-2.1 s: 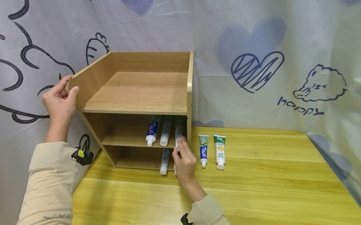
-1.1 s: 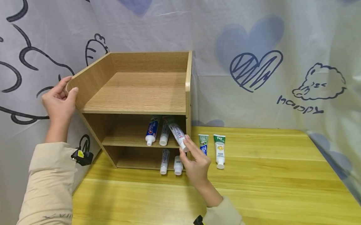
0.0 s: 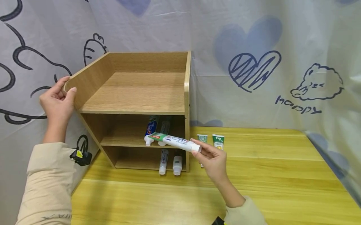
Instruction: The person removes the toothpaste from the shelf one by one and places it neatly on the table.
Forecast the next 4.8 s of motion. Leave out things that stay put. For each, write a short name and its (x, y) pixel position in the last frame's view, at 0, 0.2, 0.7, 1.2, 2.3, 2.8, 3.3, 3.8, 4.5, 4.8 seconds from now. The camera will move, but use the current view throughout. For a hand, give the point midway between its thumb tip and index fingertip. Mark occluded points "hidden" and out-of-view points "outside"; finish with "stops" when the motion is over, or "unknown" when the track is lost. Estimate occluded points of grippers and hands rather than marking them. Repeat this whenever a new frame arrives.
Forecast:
white and green toothpaste tube: (175, 141) (176, 144) (177, 149) (185, 153) (214, 157) (229, 158) (237, 154) (245, 150) stops
right hand: (192, 145) (193, 146) (196, 148) (205, 151) (231, 153) (244, 155) (249, 154) (254, 153) (250, 148) (249, 148)

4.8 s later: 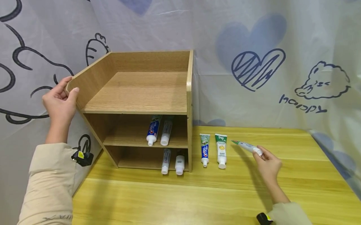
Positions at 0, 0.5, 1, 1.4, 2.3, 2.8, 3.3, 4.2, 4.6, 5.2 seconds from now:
white and green toothpaste tube: (248, 147) (244, 147) (241, 146) (238, 149) stops
right hand: (252, 147) (246, 146) (242, 148) (237, 153) (234, 160) (229, 149) (221, 148) (195, 148) (182, 147) (168, 140)

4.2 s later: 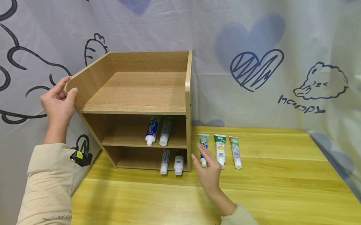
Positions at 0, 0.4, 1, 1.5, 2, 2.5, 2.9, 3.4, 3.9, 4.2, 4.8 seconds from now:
white and green toothpaste tube: (166, 131) (166, 131) (166, 131) (166, 131) (166, 131) (166, 131) (166, 130) (168, 133) (171, 136) (172, 136) (172, 139)
right hand: (193, 148) (181, 147) (167, 140) (161, 136) (161, 136) (163, 137) (165, 137) (169, 141) (173, 145) (175, 145) (180, 147)

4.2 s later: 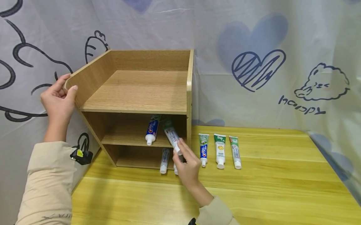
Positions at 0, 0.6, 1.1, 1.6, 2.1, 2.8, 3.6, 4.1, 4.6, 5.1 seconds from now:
white and green toothpaste tube: (172, 136) (172, 139) (175, 142) (177, 148) (185, 151) (202, 158) (222, 158) (234, 152) (245, 150) (256, 150)
right hand: (176, 145) (181, 147) (187, 149) (193, 151) (203, 151) (220, 156) (238, 159) (245, 156) (254, 155) (262, 155)

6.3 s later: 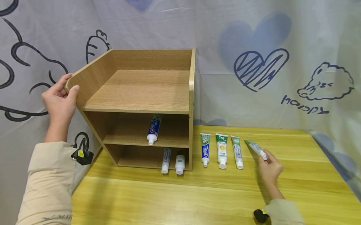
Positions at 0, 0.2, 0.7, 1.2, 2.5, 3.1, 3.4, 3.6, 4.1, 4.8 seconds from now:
right hand: (257, 150) (256, 151) (252, 154) (251, 159) (237, 150) (224, 151) (216, 151) (211, 151) (196, 151) (175, 148)

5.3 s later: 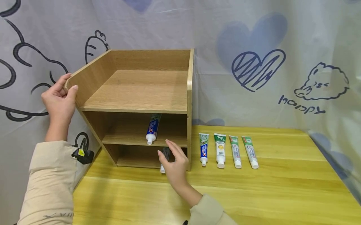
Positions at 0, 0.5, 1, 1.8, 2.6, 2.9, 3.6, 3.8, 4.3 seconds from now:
blue Crest toothpaste tube: (153, 129) (153, 129) (153, 129) (153, 129) (155, 131) (156, 132) (157, 132) (158, 133) (160, 136)
right hand: (163, 143) (153, 140) (149, 138) (152, 137) (161, 140) (164, 141) (163, 138) (164, 138) (167, 140)

